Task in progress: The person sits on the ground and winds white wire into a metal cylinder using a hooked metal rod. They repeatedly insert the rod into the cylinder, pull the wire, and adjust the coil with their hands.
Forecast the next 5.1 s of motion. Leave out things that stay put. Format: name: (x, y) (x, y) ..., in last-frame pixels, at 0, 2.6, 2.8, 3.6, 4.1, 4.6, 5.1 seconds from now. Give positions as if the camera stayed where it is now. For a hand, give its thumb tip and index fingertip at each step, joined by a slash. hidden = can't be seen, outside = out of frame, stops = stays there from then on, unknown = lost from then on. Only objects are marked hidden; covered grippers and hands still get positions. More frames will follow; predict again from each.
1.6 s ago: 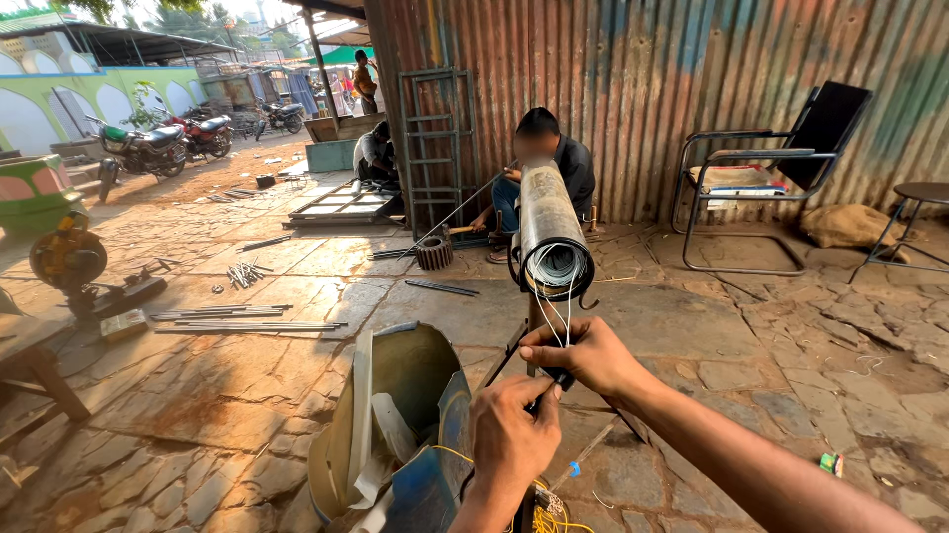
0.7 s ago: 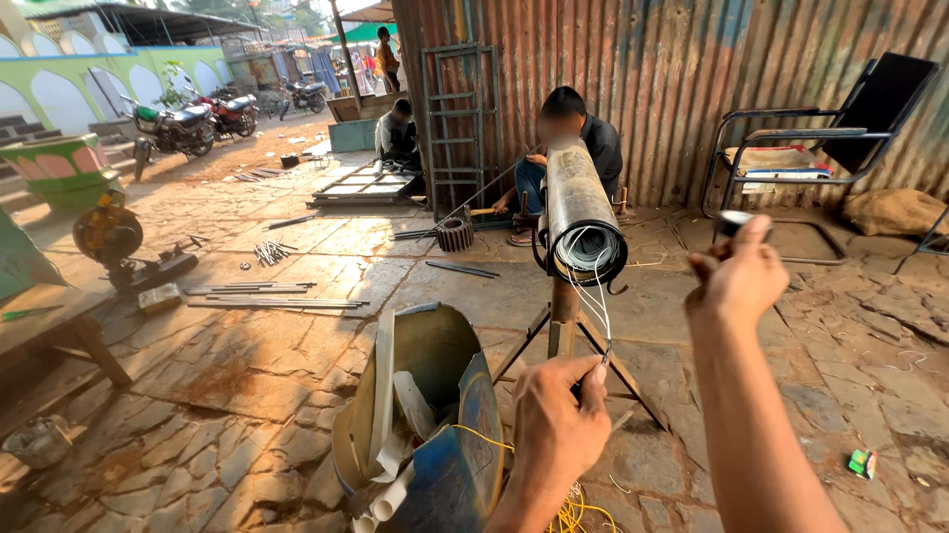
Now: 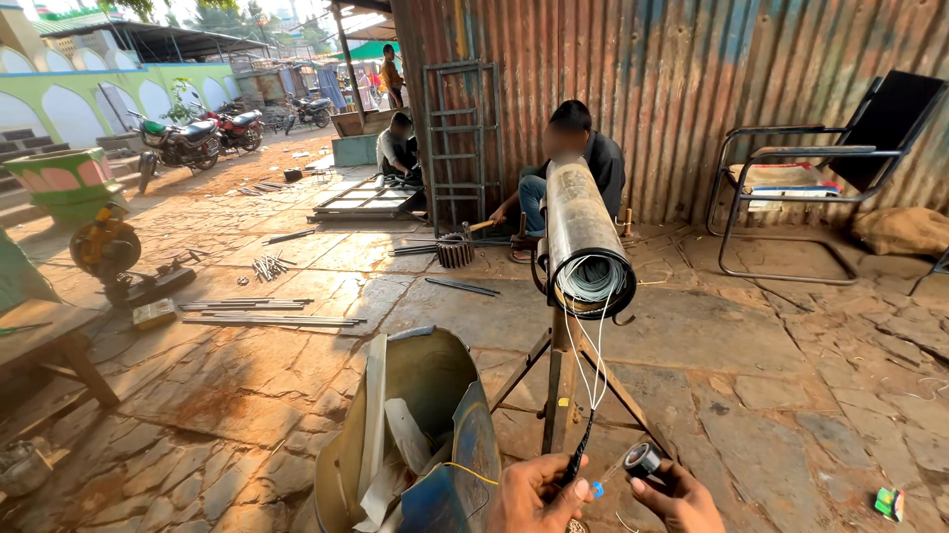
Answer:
black tape roll: (642, 460) (526, 232) (526, 241) stops
black cable with white wire leads: (575, 459) hidden hidden (617, 399) (617, 387) (616, 369) (626, 385)
right hand: (639, 482)/(642, 463) (530, 236)/(517, 215) (511, 198)/(506, 181) (604, 268)/(594, 257) (600, 282)/(595, 264) (608, 279)/(596, 262) (608, 275)/(597, 257)

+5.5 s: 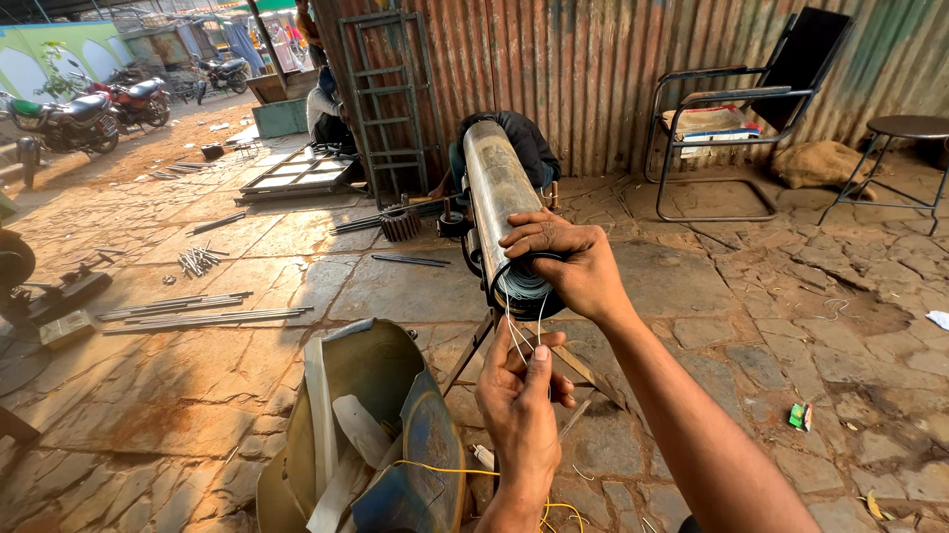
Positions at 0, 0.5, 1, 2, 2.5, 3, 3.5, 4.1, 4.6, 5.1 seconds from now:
black cable with white wire leads: (531, 370) (517, 344) (545, 353) (527, 314) (512, 299) (514, 292) (500, 313) (508, 299) (514, 319) (520, 340)
left hand: (542, 347)/(513, 310) (525, 311)/(515, 277) (521, 328)/(513, 284) (525, 312)/(514, 290) (505, 304)/(505, 281) (505, 309)/(519, 277) (507, 307)/(522, 266) (514, 296)/(526, 265) (499, 293)/(517, 261) (511, 268)/(513, 257)
right hand: (526, 269)/(511, 252) (543, 291)/(516, 254) (555, 257)/(521, 244) (533, 287)/(518, 258) (543, 272)/(515, 255) (542, 267)/(528, 255) (561, 258)/(531, 238) (541, 264)/(540, 240) (541, 254)/(537, 238) (538, 243)/(538, 239)

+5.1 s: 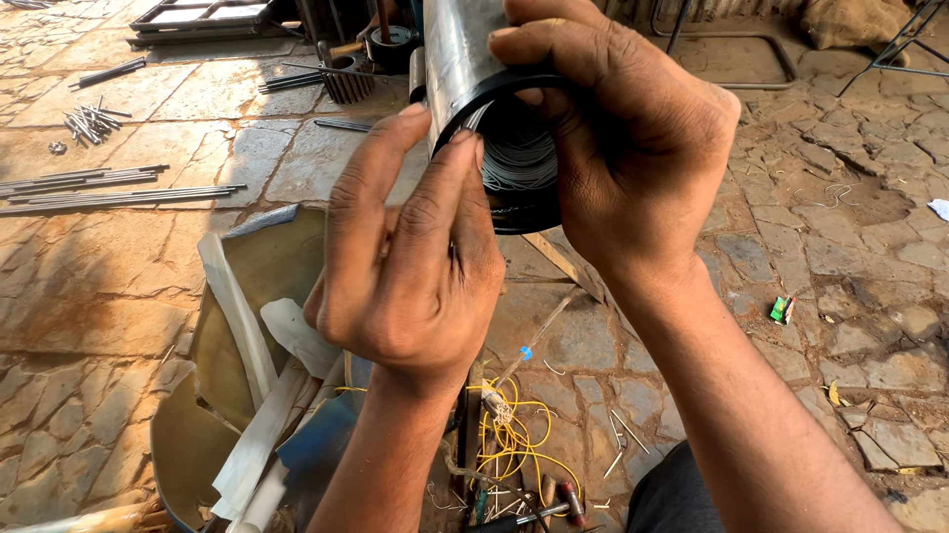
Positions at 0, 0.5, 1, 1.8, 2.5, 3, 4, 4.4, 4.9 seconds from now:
black cable with white wire leads: (473, 299) (485, 349) (492, 345) (500, 334) (545, 324) (596, 353) (551, 425) (562, 416) (597, 415)
metal cylinder with wire coils: (489, 62) (489, 62) (489, 62) (510, 30) (481, 40) (476, 38) (468, 10) (476, 30) (469, 50)
left hand: (459, 137)/(459, 102) (476, 96)/(471, 51) (509, 93)/(514, 53) (492, 116)/(494, 52) (431, 178)/(404, 89) (476, 194)/(394, 114) (449, 165)/(426, 12) (438, 189)/(389, 71) (429, 198)/(391, 84)
right hand: (525, 74)/(524, 60) (534, 86)/(509, 48) (570, 94)/(551, 45) (502, 366)/(508, 314) (547, 358)/(538, 294) (575, 315)/(550, 252) (485, 262)/(457, 231) (497, 252)/(465, 222) (524, 235)/(490, 217)

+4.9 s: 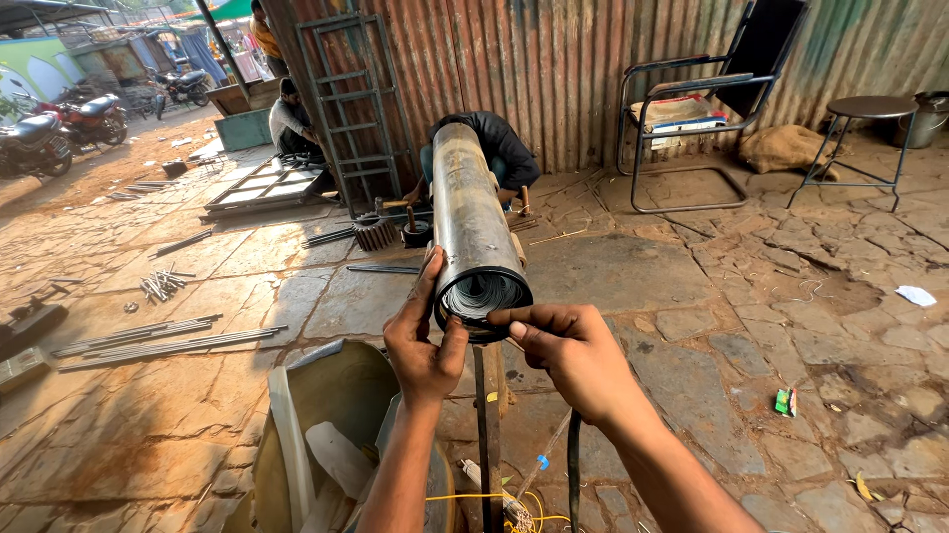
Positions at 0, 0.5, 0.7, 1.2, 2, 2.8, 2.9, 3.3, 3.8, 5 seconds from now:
black cable with white wire leads: (574, 437) (561, 449) (560, 444) (531, 452) (534, 470) (551, 453) (553, 451) (540, 469) (573, 471) (519, 483)
left hand: (458, 311)/(434, 255) (456, 312)/(436, 253) (456, 312)/(433, 252) (458, 305)/(436, 254) (454, 284)/(439, 243) (456, 280)/(442, 246) (460, 283)/(441, 247) (465, 288)/(429, 251) (491, 294)/(433, 260) (451, 284)/(428, 235)
right hand: (515, 327)/(494, 319) (506, 327)/(487, 319) (505, 334)/(486, 323) (504, 334)/(486, 323) (508, 340)/(492, 324) (511, 323)/(491, 314) (512, 322)/(493, 314) (522, 348)/(517, 318) (540, 331)/(521, 309) (493, 369)/(480, 331)

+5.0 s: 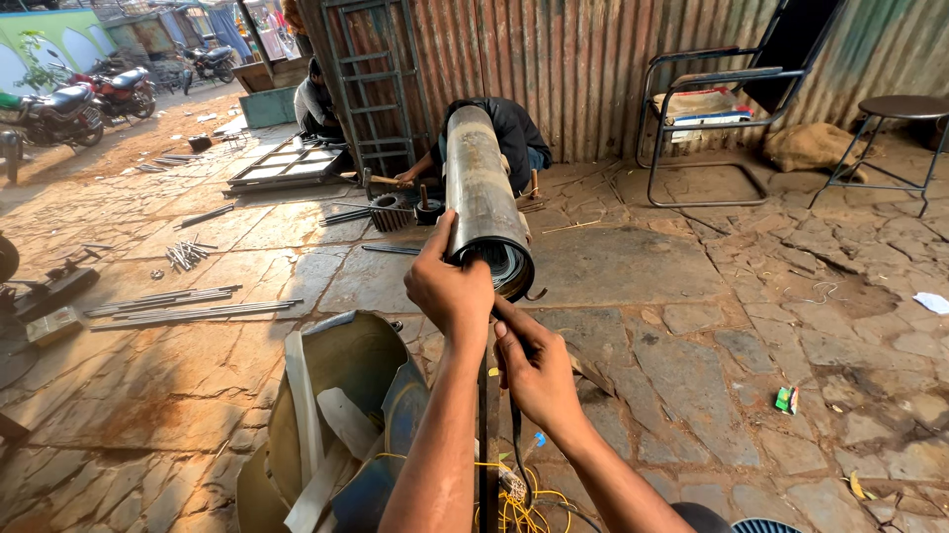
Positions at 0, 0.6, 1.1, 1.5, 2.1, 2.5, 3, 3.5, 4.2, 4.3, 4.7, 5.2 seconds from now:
black cable with white wire leads: (516, 422) (526, 437) (523, 313) (523, 318) (478, 373) (484, 373) (500, 374) (509, 360) (505, 334) stops
metal cylinder with wire coils: (483, 195) (487, 201) (485, 201) (490, 220) stops
left hand: (467, 251)/(449, 206) (473, 276)/(449, 236) (462, 256)/(458, 230) (463, 258)/(453, 241) (466, 278)/(455, 249) (470, 280)/(459, 244) (477, 273)/(464, 246) (482, 250)/(472, 238) (487, 242)/(464, 240) (484, 239)/(459, 226) (480, 231)/(473, 211) (468, 247)/(454, 220)
right hand: (499, 326)/(490, 293) (507, 325)/(500, 305) (543, 332)/(540, 313) (549, 338)/(545, 322) (517, 263)/(504, 251) (511, 259)/(496, 239) (494, 260)/(498, 236) (514, 245)/(511, 227) (513, 232)/(496, 220) (515, 233)/(497, 218) (501, 231)/(492, 220) (496, 225)/(490, 222)

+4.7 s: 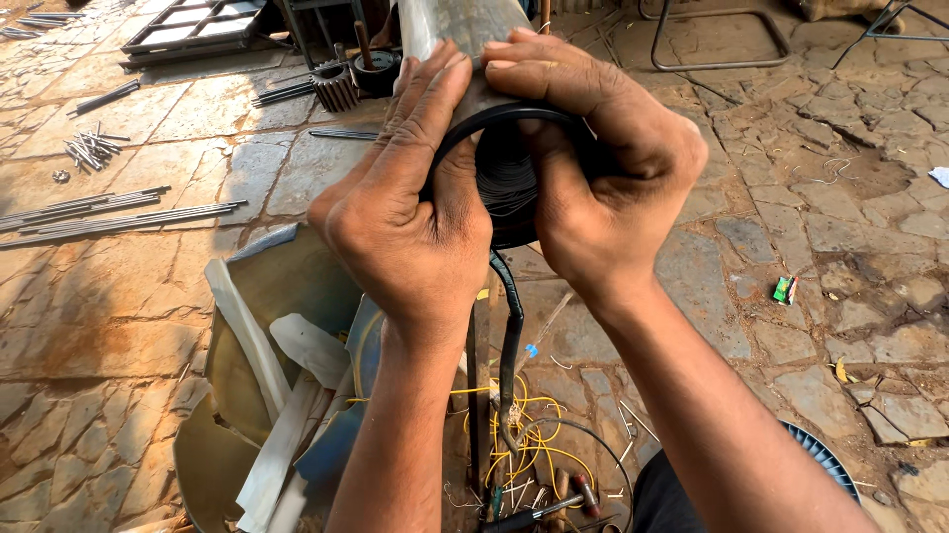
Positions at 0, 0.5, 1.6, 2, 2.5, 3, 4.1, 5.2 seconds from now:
black cable with white wire leads: (512, 333) (519, 328) (579, 332) (587, 295) (709, 483) (597, 311) (799, 450) (671, 433)
metal cylinder with wire coils: (482, 81) (482, 81) (481, 54) (480, 44) (468, 50) (467, 37) (476, 39) outside
left hand: (474, 112)/(458, 59) (448, 151)/(414, 83) (480, 212)/(399, 115) (467, 195)/(398, 111) (491, 214)/(395, 119) (472, 203)/(387, 106) (485, 170)/(406, 122) (498, 149)/outside
right hand: (522, 112)/(507, 82) (509, 97)/(500, 90) (562, 337)/(552, 265) (551, 270)/(540, 198) (536, 225)/(546, 205) (544, 255)/(542, 193) (585, 235)/(566, 213) (565, 229)/(527, 194)

